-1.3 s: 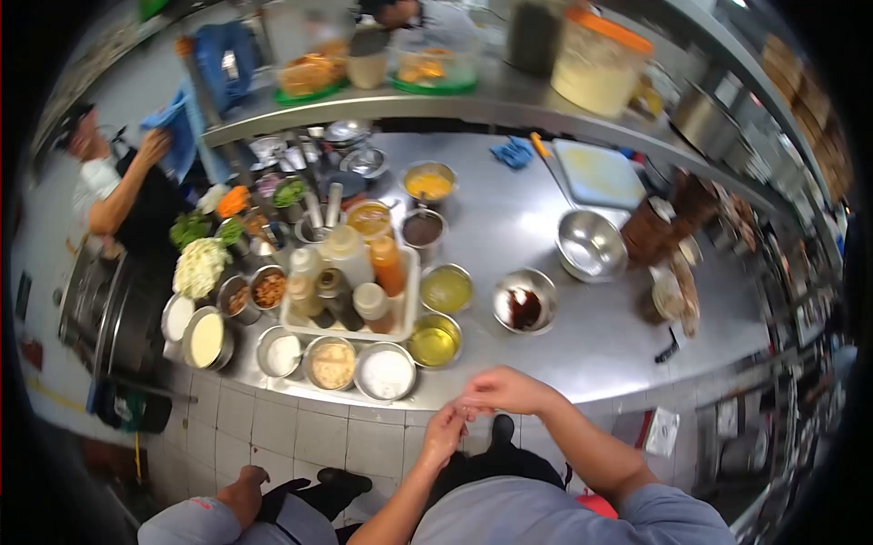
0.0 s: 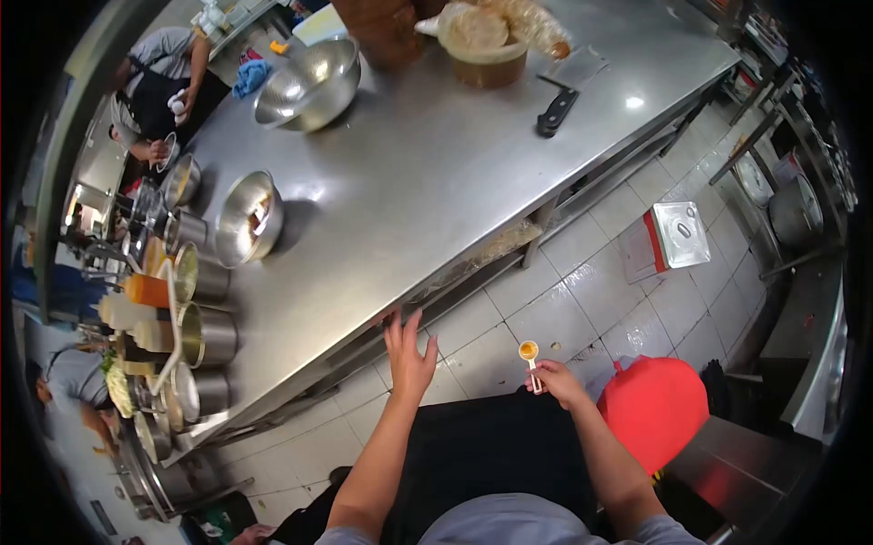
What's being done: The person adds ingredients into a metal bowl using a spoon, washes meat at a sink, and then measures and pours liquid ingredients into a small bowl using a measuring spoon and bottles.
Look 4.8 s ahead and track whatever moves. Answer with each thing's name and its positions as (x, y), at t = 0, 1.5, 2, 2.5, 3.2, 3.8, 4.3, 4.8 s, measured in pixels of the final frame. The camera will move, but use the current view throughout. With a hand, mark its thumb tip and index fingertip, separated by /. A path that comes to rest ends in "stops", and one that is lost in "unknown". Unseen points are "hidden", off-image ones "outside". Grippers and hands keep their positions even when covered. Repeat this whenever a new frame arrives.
small cream measuring spoon: (531, 360) (527, 320) (521, 319) (518, 317) (570, 362) (612, 397) (494, 249) (400, 162)
large translucent plastic jug: hidden hidden hidden hidden (457, 396) (267, 456) (210, 220) (211, 220)
white jug cap: hidden hidden hidden hidden (444, 376) (245, 431) (184, 180) (162, 178)
left hand: (433, 333)/(419, 312) (373, 286)/(375, 281) (372, 286)/(363, 282) (351, 311)/(352, 304) (450, 380)/(448, 390) (253, 471)/(256, 465) (188, 195)/(190, 215) (179, 168)/(163, 150)
right hand: (532, 367)/(527, 370) (531, 323)/(532, 327) (525, 323)/(529, 324) (521, 321)/(525, 324) (571, 371)/(567, 374) (613, 428)/(597, 427) (516, 271)/(498, 285) (420, 175)/(414, 193)

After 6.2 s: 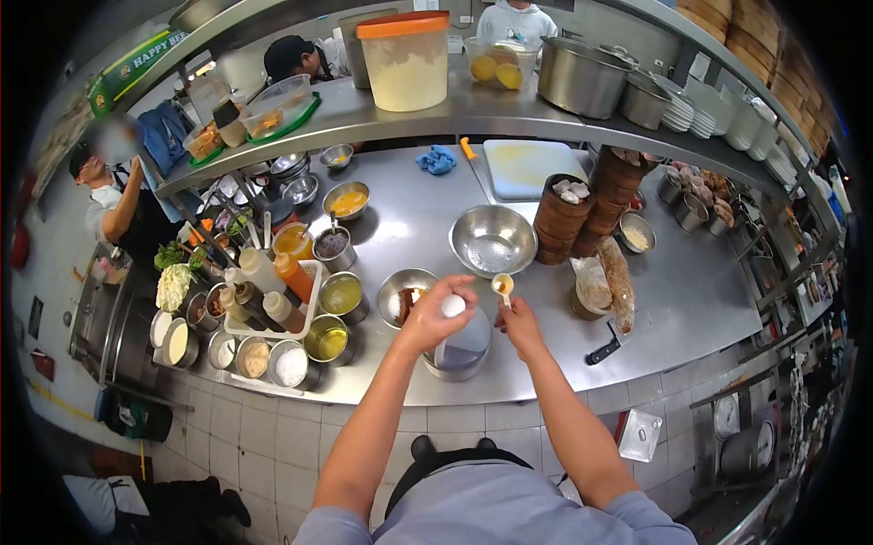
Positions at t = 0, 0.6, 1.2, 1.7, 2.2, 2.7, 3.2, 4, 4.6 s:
small cream measuring spoon: (503, 290) (469, 273) (472, 279) (472, 280) (472, 279) (480, 280) (500, 318) (558, 365) (568, 377)
large translucent plastic jug: (460, 342) (460, 342) (460, 342) (460, 342) (460, 342) (446, 347) (448, 354) (484, 355) (489, 358)
white jug cap: (453, 307) (458, 305) (446, 324) (443, 323) (433, 314) (428, 370) (416, 350) (515, 359) (539, 374)
left hand: (472, 313)/(470, 278) (472, 295)/(468, 266) (466, 327)/(440, 301) (459, 327)/(436, 294) (445, 307)/(436, 298) (446, 356)/(438, 354) (432, 340)/(421, 337) (529, 363)/(522, 349) (547, 377)/(541, 365)
right hand: (497, 304)/(498, 304) (466, 284)/(464, 286) (466, 287)/(462, 290) (466, 289)/(463, 294) (466, 288)/(464, 294) (474, 288)/(468, 289) (506, 327)/(494, 329) (567, 374)/(560, 378) (578, 387)/(571, 391)

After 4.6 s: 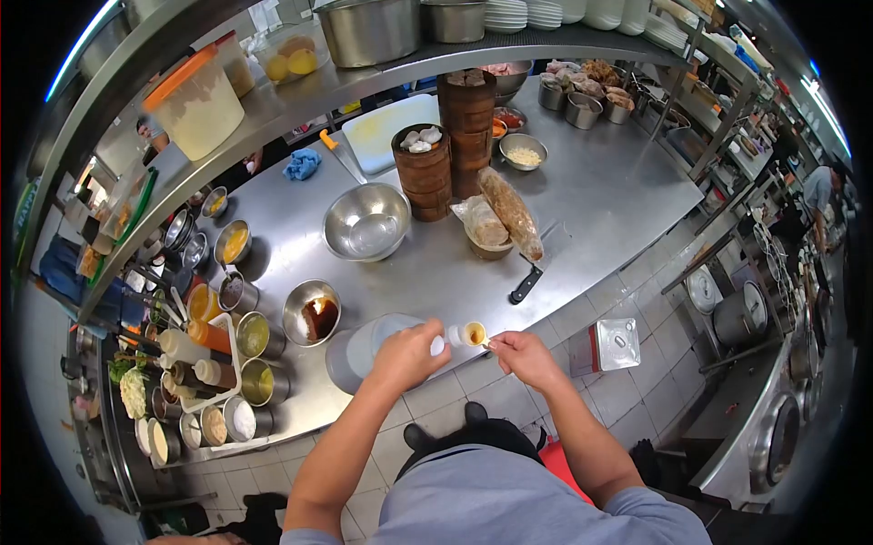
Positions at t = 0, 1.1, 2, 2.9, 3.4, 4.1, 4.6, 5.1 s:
small cream measuring spoon: (477, 335) (492, 346) hidden (494, 346) (477, 340) (367, 332) (306, 291) (271, 280)
large translucent plastic jug: (379, 349) (391, 351) hidden (391, 350) (375, 351) (294, 384) (269, 393) (266, 394)
white jug cap: (438, 346) (461, 352) hidden (464, 349) (435, 345) (270, 394) (265, 403) (265, 403)
left hand: (447, 346)/(437, 335) (467, 353)/(457, 342) unknown

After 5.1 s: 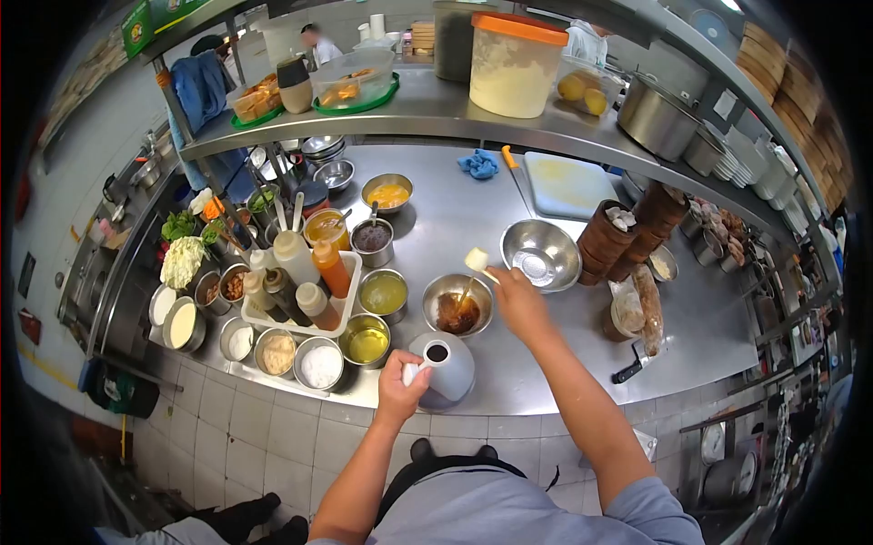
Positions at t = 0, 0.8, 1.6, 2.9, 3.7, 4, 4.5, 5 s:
small cream measuring spoon: (480, 263) (543, 352) (572, 363) (572, 370) (573, 371) (573, 371) (557, 352) (489, 301)
large translucent plastic jug: (441, 369) (486, 382) (507, 375) (508, 376) (506, 377) (506, 376) (507, 371) (435, 374)
white jug cap: (409, 373) (489, 367) (550, 370) (559, 371) (560, 371) (557, 371) (508, 356) (391, 381)
left hand: (429, 368)/(417, 361) (509, 363)/(494, 355) (561, 369)/(551, 361) (567, 371)/(558, 363) (567, 371)/(558, 363) (566, 371)/(557, 362) (523, 354)/(516, 345) (402, 369)/(395, 367)
right hand: (499, 285)/(494, 269) (560, 358)/(550, 358) (587, 367)/(578, 369) (588, 373)/(578, 378) (588, 373)/(579, 378) (587, 372)/(579, 378) (575, 352)/(565, 361) (505, 302)/(499, 310)

